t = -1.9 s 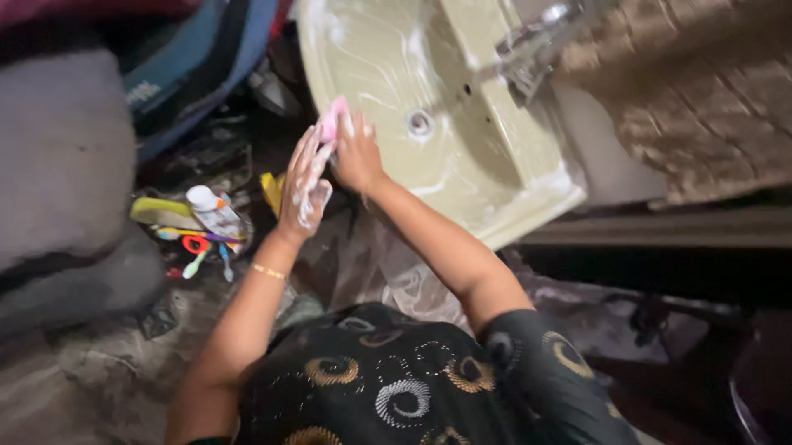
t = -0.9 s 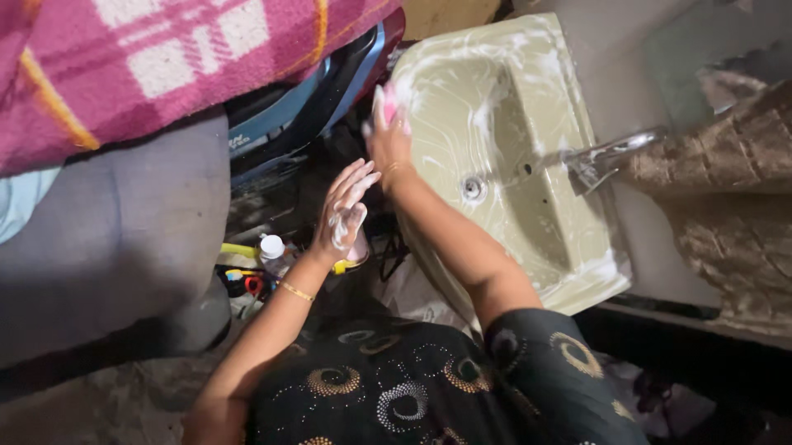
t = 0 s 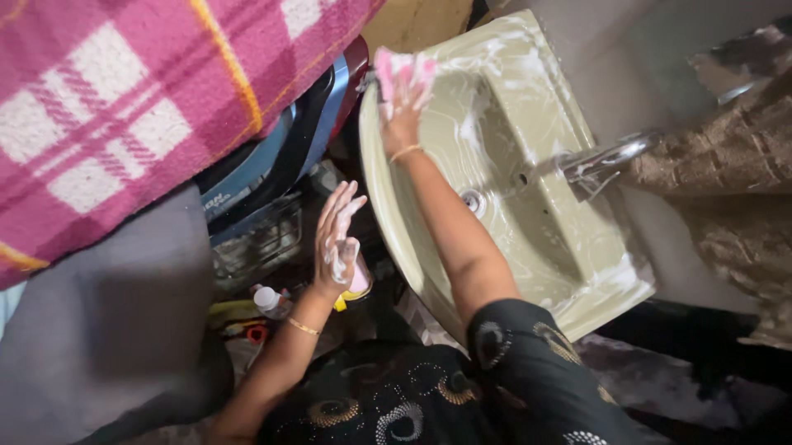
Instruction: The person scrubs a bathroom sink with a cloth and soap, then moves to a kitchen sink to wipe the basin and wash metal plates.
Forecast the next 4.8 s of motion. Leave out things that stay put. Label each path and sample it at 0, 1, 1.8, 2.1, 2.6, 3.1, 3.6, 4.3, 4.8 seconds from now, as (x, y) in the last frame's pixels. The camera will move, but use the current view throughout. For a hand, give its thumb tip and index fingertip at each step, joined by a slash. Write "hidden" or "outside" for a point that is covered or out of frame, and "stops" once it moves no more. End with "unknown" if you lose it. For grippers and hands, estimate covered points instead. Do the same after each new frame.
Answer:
pink scrubbing cloth: (401, 74) (458, 180) (443, 203) (382, 119) (413, 56) (383, 59) (394, 60) (540, 129) (463, 145)
left hand: (353, 239)/(363, 196) (443, 225)/(429, 176) (448, 226)/(439, 168) (443, 211)/(429, 154) (425, 183)/(403, 130) (393, 151)/(357, 114) (389, 148)/(360, 128) (401, 162)/(394, 121) (406, 169)/(405, 142)
right hand: (380, 114)/(394, 83) (445, 203)/(457, 175) (433, 231)/(439, 199) (376, 154)/(378, 125) (415, 57)/(422, 36) (386, 60)/(397, 52) (400, 49)/(407, 46) (522, 145)/(547, 118) (468, 159)/(463, 140)

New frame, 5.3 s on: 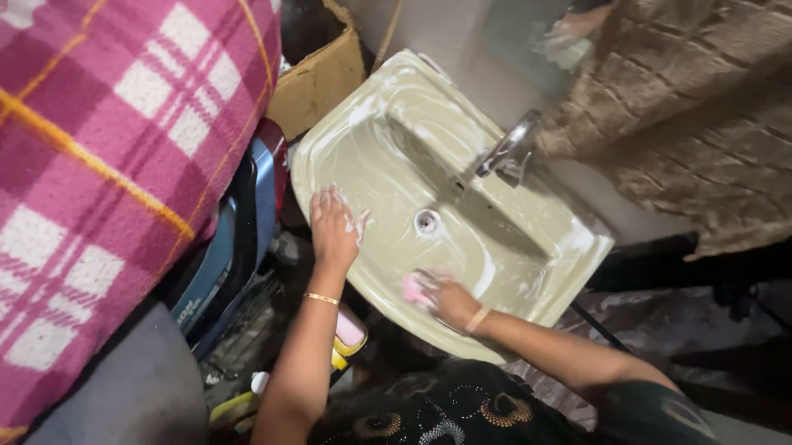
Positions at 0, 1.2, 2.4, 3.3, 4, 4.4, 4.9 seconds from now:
pink scrubbing cloth: (418, 289) (374, 168) (398, 274) (402, 310) hidden hidden (435, 352)
left hand: (366, 212)/(337, 190) (364, 207)/(321, 177) (334, 237)/(301, 223) (255, 302)/(263, 266) (283, 330)/(286, 300) (393, 347)/(380, 331) (413, 330)/(414, 328)
right hand: (424, 298)/(419, 279) (378, 187)/(378, 162) (406, 289)/(400, 265) (394, 338)/(370, 318) (337, 258)/(324, 233) (439, 348)/(413, 338) (447, 364)/(445, 328)

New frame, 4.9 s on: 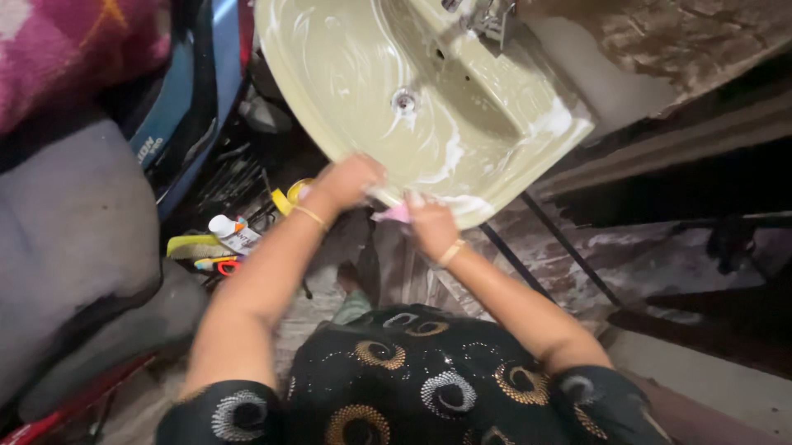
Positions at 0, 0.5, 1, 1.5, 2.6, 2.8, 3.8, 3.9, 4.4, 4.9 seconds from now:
pink scrubbing cloth: (395, 214) (366, 203) (474, 182) (421, 180) (322, 123) (402, 189) (346, 122) (389, 156) (336, 14) (355, 130)
left hand: (374, 188)/(375, 185) (340, 152)/(342, 146) (390, 198)/(397, 191) (346, 159)/(352, 148) (316, 90)/(317, 88) (385, 175)/(380, 172) (324, 78)/(318, 85) (334, 88)/(330, 95) (336, 55)/(329, 23) (337, 48)/(326, 18)
right hand: (405, 227)/(407, 191) (375, 202)/(360, 179) (470, 186)/(467, 173) (422, 188)/(422, 175) (332, 160)/(313, 133) (408, 211)/(403, 192) (352, 182)/(355, 125) (383, 198)/(391, 157) (331, 69)/(328, 43) (362, 145)/(350, 111)

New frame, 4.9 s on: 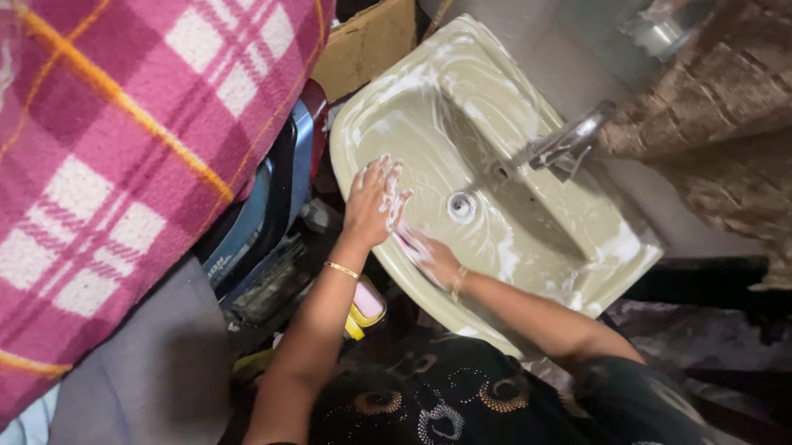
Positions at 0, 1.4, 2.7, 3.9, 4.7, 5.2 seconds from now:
pink scrubbing cloth: (410, 246) (523, 77) (444, 140) (479, 223) (477, 248) (442, 154)
left hand: (408, 193)/(397, 164) (413, 196)/(390, 156) (428, 214)/(405, 192) (445, 233)/(427, 200) (453, 238)/(435, 190) (459, 241)/(439, 192)
right hand: (417, 261)/(406, 228) (490, 91)/(502, 75) (437, 170)/(429, 148) (464, 265)/(462, 231) (461, 285)/(457, 253) (417, 193)/(417, 172)

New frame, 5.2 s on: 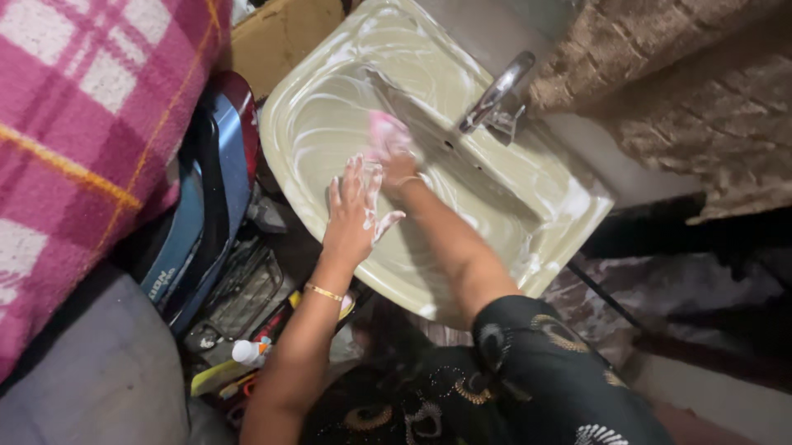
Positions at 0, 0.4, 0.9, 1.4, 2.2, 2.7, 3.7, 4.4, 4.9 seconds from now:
pink scrubbing cloth: (387, 132) (433, 247) (535, 242) (439, 309) (539, 167) (576, 194) (618, 194) (610, 185) hidden
left hand: (402, 214)/(374, 166) (376, 222)/(364, 200) (438, 288)/(420, 291) (430, 312)/(424, 303) (526, 314)/(549, 283) (462, 319)/(435, 305) (420, 264)/(403, 261) (434, 227)/(423, 223) outside
right hand: (368, 175)/(366, 153) (410, 269)/(404, 250) (504, 276)/(503, 252) (439, 321)/(435, 303) (516, 200)/(522, 173) (536, 221)/(559, 187) (610, 200)/(608, 193) (620, 213)/(605, 187) (556, 148)/(543, 120)

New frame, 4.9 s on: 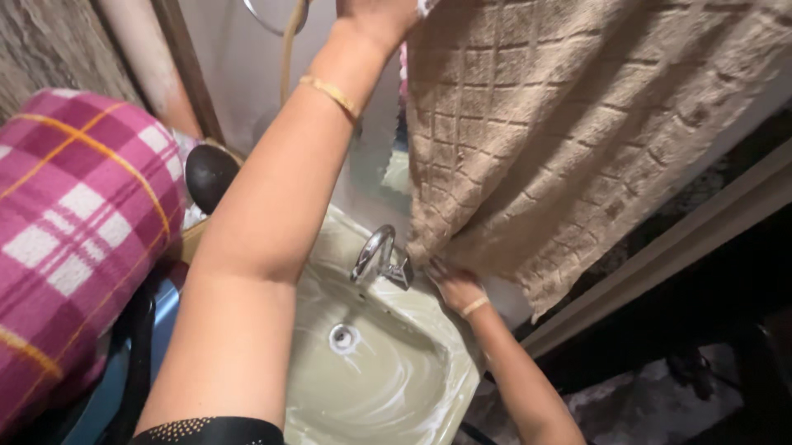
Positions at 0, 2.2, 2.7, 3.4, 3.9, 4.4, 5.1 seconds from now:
pink scrubbing cloth: hidden (429, 271) (439, 291) (329, 236) (370, 227) (329, 207) (322, 212)
left hand: (423, 7)/(402, 14) (372, 132)/(385, 122) (328, 293)/(337, 275) (335, 338)/(325, 307) (329, 354)/(315, 327) (326, 345)/(307, 319) (323, 347)/(306, 322)
right hand: (441, 283)/(427, 265) (445, 280)/(421, 267) (461, 306)/(451, 295) (323, 269)/(315, 241) (348, 243)/(364, 219) (316, 227)/(318, 201) (327, 235)/(314, 220)

